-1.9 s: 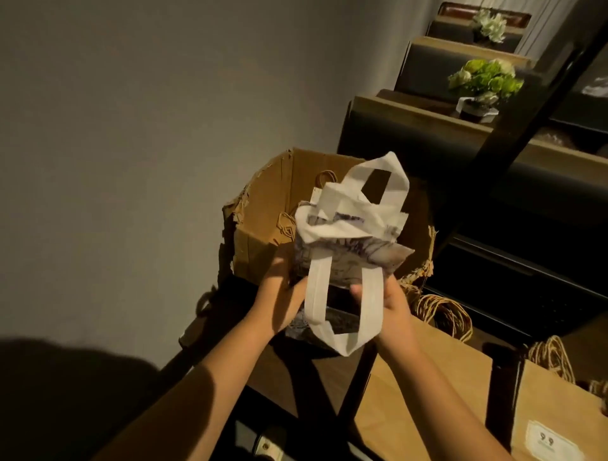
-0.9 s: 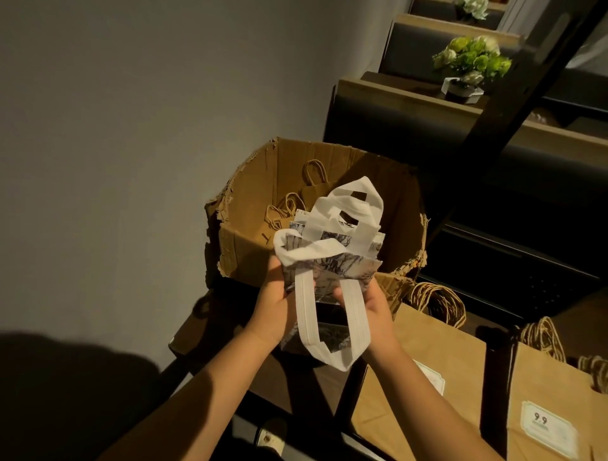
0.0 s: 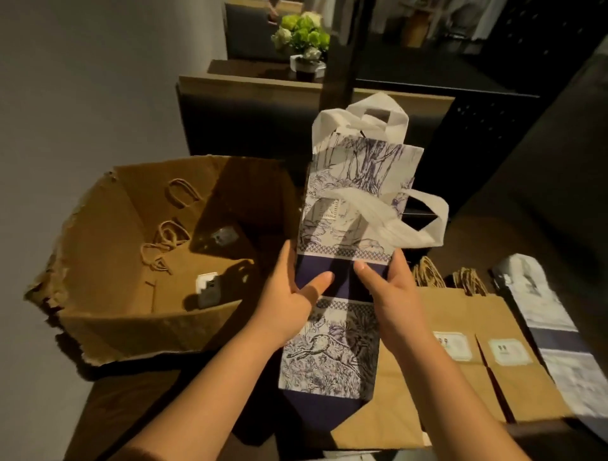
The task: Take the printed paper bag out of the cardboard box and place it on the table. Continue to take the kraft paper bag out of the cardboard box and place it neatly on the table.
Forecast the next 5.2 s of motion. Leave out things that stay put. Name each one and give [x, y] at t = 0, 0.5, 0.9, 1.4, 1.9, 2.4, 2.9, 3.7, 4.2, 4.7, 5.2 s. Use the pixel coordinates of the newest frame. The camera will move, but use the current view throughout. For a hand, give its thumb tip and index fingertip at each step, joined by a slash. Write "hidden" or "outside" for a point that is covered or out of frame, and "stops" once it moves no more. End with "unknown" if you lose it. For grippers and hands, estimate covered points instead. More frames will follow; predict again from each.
white and purple printed bags: [344, 278] [546, 307] outside [605, 342] outside [589, 339] [591, 339] outside hidden hidden hidden
bundle of small kraft paper bags: [204, 285] [204, 285] [204, 285] [204, 285] [204, 285] [204, 285] [204, 285] [204, 285] [204, 285] [204, 285] [217, 287]
left hand: [329, 276]/[304, 235] [501, 300]/[459, 262] [585, 329]/[562, 322] [579, 347]/[546, 337] [574, 338]/[557, 304] [557, 346]/[525, 322] [564, 332]/[530, 319] [501, 274]/[499, 266] [301, 245]/[301, 236] [183, 266]/[180, 272] [172, 309]/[177, 312]
right hand: [353, 260]/[363, 237] [523, 313]/[525, 287] outside [600, 344]/[602, 341] outside [580, 341]/[582, 340] [577, 337]/[579, 336] [500, 273]/[495, 272] [302, 239]/[298, 243] [225, 264]/[224, 257] [238, 277]/[238, 251]

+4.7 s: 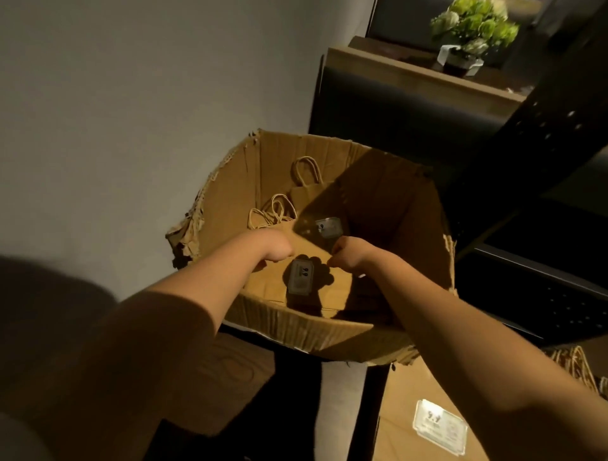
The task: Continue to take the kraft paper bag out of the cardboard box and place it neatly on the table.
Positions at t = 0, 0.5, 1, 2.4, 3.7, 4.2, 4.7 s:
bundle of small kraft paper bags: [302, 278] [306, 279] [301, 290] [322, 204] [331, 186] [337, 215] [326, 211]
left hand: [290, 251]/[282, 254] [266, 289]/[266, 291] [274, 281]/[275, 286] [301, 191]/[297, 188] [295, 164]/[272, 150] [327, 181]/[307, 171] [297, 182]/[301, 179]
right hand: [330, 263]/[329, 255] [333, 279]/[339, 249] [316, 282]/[334, 251] [354, 216]/[365, 211] [414, 173]/[401, 173] [350, 214]/[352, 207] [375, 192]/[366, 200]

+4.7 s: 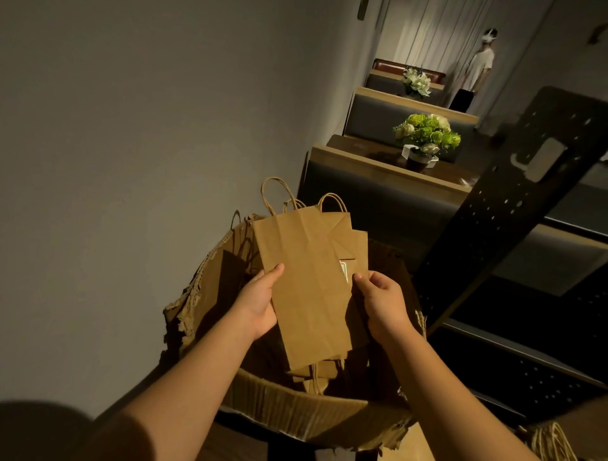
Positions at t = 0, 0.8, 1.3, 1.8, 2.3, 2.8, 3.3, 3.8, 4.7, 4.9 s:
bundle of small kraft paper bags: [312, 288] [294, 293] [322, 287] [358, 283] [320, 455] outside outside outside outside outside
left hand: [286, 264]/[290, 260] [283, 267]/[280, 256] [296, 239]/[296, 244] [327, 252]/[280, 212] [288, 426]/[281, 401] outside outside [386, 442]/[380, 406] outside outside
right hand: [354, 273]/[347, 280] [405, 216]/[408, 205] [355, 279]/[346, 283] [370, 266]/[368, 252] [334, 436]/[330, 409] outside/[311, 458] outside/[318, 447] outside/[438, 430] outside outside

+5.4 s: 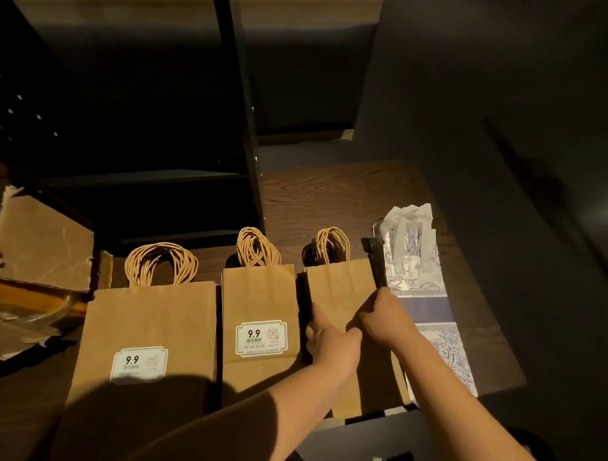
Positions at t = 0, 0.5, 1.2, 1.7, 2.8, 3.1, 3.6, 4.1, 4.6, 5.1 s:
bundle of small kraft paper bags: [353, 333] [350, 331] [349, 337] [314, 368] hidden hidden hidden hidden hidden hidden
bundle of small kraft paper bags: outside outside outside outside outside outside [17, 278] [11, 275] [12, 274] outside
left hand: [353, 333]/[310, 299] [346, 324]/[302, 296] [346, 303]/[304, 272] [244, 249]/[252, 241] outside outside outside outside outside outside
right hand: [363, 311]/[372, 303] [354, 307]/[365, 307] [358, 299]/[370, 298] [247, 243]/[234, 238] outside/[5, 267] [2, 286]/[41, 256] [25, 274]/[57, 253] outside/[12, 278] [8, 259]/[25, 241] outside/[6, 217]

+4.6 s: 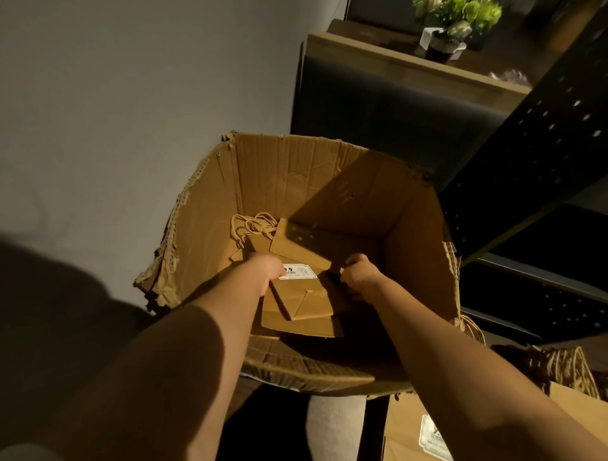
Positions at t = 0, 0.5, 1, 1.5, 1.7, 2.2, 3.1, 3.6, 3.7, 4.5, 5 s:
bundle of small kraft paper bags: [297, 274] [298, 269] [301, 226] [310, 183] [299, 188] [313, 330] [308, 389] [309, 394] [312, 396] [549, 374] outside
left hand: [282, 272]/[272, 272] [279, 265]/[269, 261] [278, 217]/[272, 214] [308, 228]/[274, 191] [293, 232]/[239, 171] [292, 370]/[280, 345] [298, 424]/[284, 407] [294, 418]/[285, 409] [299, 417]/[288, 397] [587, 422]/outside [598, 450]/outside
right hand: [343, 276]/[345, 260] [359, 254]/[354, 240] [343, 234]/[347, 239] [421, 266]/[404, 262] [465, 243]/[467, 222] [352, 378]/[356, 342] [331, 427]/[334, 413] [334, 422]/[333, 405] [338, 423]/[337, 394] outside outside

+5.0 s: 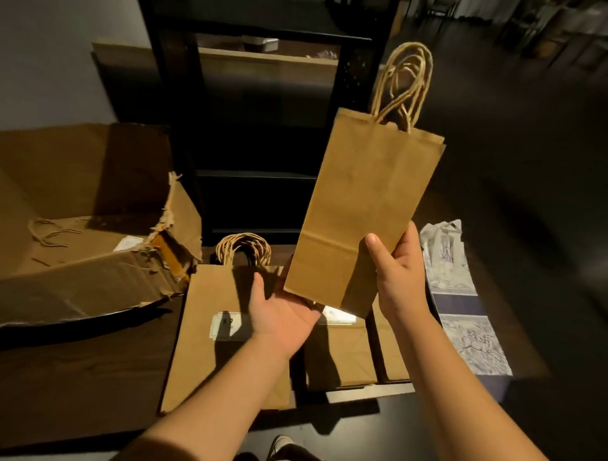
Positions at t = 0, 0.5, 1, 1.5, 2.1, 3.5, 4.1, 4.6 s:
bundle of small kraft paper bags: [363, 214] [394, 271] [413, 317] [409, 314] [410, 316] hidden hidden hidden
left hand: [265, 268]/[305, 265] [364, 278]/[360, 272] [411, 331]/[383, 318] [418, 336]/[377, 301] [409, 306]/[388, 263] [45, 221]/[58, 225] [53, 246]/[63, 256] [71, 238]/[77, 247]
right hand: [367, 235]/[381, 213] [407, 271]/[410, 255] [422, 311]/[431, 300] [422, 311]/[425, 313] [403, 285]/[410, 271] [103, 239]/[117, 236] [138, 251]/[157, 232] [132, 245]/[150, 239]

